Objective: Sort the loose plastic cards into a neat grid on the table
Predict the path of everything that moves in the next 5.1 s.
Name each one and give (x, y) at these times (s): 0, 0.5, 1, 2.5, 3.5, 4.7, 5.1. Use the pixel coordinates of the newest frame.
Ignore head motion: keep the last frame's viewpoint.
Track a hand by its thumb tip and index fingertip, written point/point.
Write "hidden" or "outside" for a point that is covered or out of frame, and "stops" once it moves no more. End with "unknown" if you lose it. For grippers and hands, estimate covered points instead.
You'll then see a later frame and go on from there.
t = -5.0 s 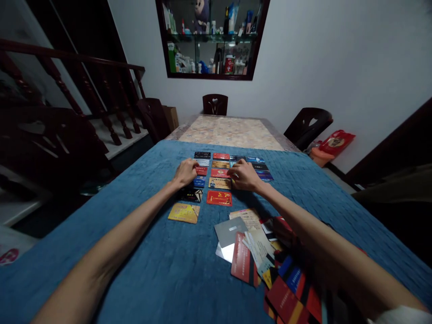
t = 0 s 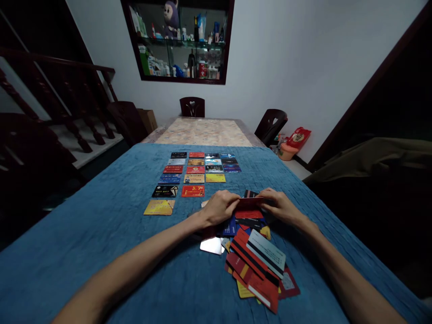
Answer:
red card with gold emblem: (248, 202) (249, 199) (251, 193) (240, 193) (244, 195) (226, 182) (210, 169)
left hand: (238, 201)/(242, 203) (235, 199)/(240, 200) (237, 202)/(243, 201) (230, 195)/(235, 187) (233, 200)/(238, 186) (217, 189)/(224, 175) (203, 176)/(208, 165)
right hand: (259, 203)/(253, 203) (258, 200)/(254, 201) (261, 192)/(259, 191) (256, 197)/(248, 193) (258, 194)/(251, 189) (237, 190)/(233, 176) (219, 175)/(216, 166)

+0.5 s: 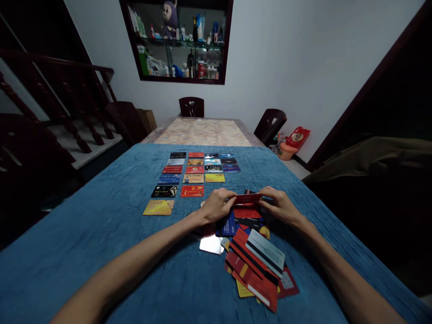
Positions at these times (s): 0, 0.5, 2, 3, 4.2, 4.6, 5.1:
red card with gold emblem: (248, 199) (250, 193) (239, 192) (243, 195) (225, 182) (210, 169) (196, 165)
left hand: (235, 198)/(239, 200) (236, 202)/(242, 200) (229, 195)/(235, 187) (232, 199)/(238, 185) (216, 189)/(223, 175) (202, 176)/(207, 165) (191, 170)/(194, 167)
right hand: (258, 199)/(254, 201) (260, 192)/(259, 190) (255, 196)/(248, 193) (257, 194)/(250, 189) (236, 189)/(232, 176) (218, 175)/(215, 166) (206, 170)/(203, 167)

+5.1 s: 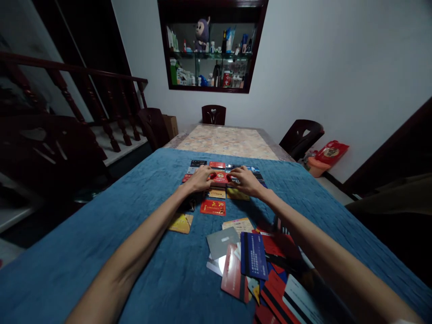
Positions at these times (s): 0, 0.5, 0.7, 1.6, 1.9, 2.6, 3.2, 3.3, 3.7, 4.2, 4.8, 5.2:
dark blue card: (254, 256) (254, 256) (254, 256) (254, 256) (254, 256) (254, 256) (254, 256) (254, 257) (262, 251) (264, 253) (265, 254) (268, 252)
left hand: (212, 181)/(216, 177) (209, 183)/(213, 181) (208, 183)/(212, 181) (208, 183)/(212, 182) (208, 182)/(212, 181) (224, 191)/(227, 189) (247, 243)/(253, 241) (246, 248)/(254, 245) (247, 260)/(259, 248) (251, 255)/(262, 244) (252, 257)/(262, 245) (256, 249)/(260, 247)
right hand: (229, 183)/(226, 178) (224, 185)/(222, 181) (224, 185)/(222, 182) (224, 186)/(223, 183) (227, 186)/(224, 181) (252, 207)/(246, 204) (266, 241)/(251, 237) (268, 248)/(251, 243) (269, 244)/(256, 240) (266, 240)/(253, 233) (269, 250)/(260, 239) (272, 261)/(265, 249)

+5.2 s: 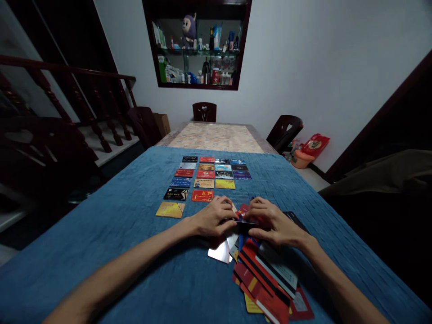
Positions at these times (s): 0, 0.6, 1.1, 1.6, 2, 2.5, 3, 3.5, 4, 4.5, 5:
dark blue card: (246, 226) (241, 215) (240, 211) (238, 208) (237, 206) (234, 207) (216, 201) (188, 185) (180, 182) stops
left hand: (236, 224)/(240, 223) (227, 213)/(238, 211) (226, 213)/(236, 207) (222, 210)/(233, 202) (222, 209)/(233, 199) (220, 211)/(231, 195) (204, 205)/(211, 191) (180, 189)/(186, 181) (173, 187)/(179, 180) stops
right hand: (247, 231)/(243, 223) (255, 217)/(243, 210) (252, 212)/(242, 203) (248, 214)/(241, 201) (247, 211)/(243, 198) (242, 212)/(239, 197) (224, 210)/(222, 191) (200, 192)/(196, 179) (190, 187)/(188, 181) stops

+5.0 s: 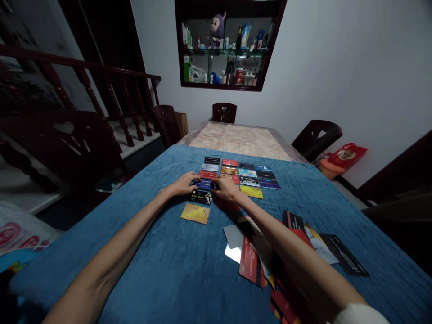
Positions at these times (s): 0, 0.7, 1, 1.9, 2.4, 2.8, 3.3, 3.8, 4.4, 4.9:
pale blue-grey card with black stripe: (323, 304) (323, 304) (323, 304) (323, 304) (327, 307) (313, 292) (283, 263) (275, 255) (268, 239) (264, 233)
left hand: (196, 187)/(201, 183) (197, 186)/(201, 182) (197, 184)/(200, 182) (256, 220)/(260, 223) (311, 306)/(322, 298) (297, 291)/(298, 284) (273, 262)/(269, 261) (262, 249)/(263, 249) (254, 234)/(264, 233) (251, 232)/(261, 227)
right hand: (212, 191)/(211, 185) (218, 189)/(214, 182) (236, 191)/(231, 187) (309, 223)/(303, 224) (298, 237)/(291, 234) (297, 237)/(290, 231) (296, 237)/(288, 229) (295, 260)/(283, 242) (285, 247)/(276, 243) (285, 243)/(273, 228)

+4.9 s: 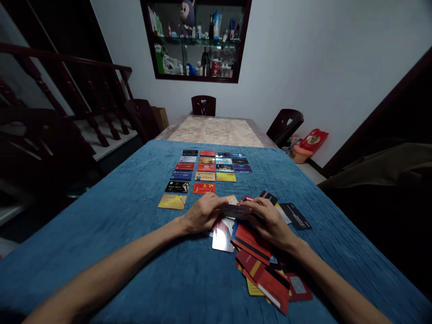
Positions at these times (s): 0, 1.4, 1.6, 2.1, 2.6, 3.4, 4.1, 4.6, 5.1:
pale blue-grey card with black stripe: (234, 211) (235, 206) (234, 205) (232, 204) (228, 199) (206, 173) (192, 158) stops
left hand: (220, 210)/(229, 205) (221, 209)/(229, 196) (221, 210)/(227, 196) (221, 211)/(226, 196) (217, 207)/(223, 190) (195, 181)/(201, 166) (183, 162)/(188, 158) unknown
right hand: (248, 215)/(239, 205) (249, 210)/(243, 199) (246, 212)/(242, 197) (244, 208)/(240, 196) (241, 202)/(235, 190) (215, 178)/(209, 167) (200, 162)/(197, 159) (197, 161)/(195, 161) (196, 162)/(195, 163)

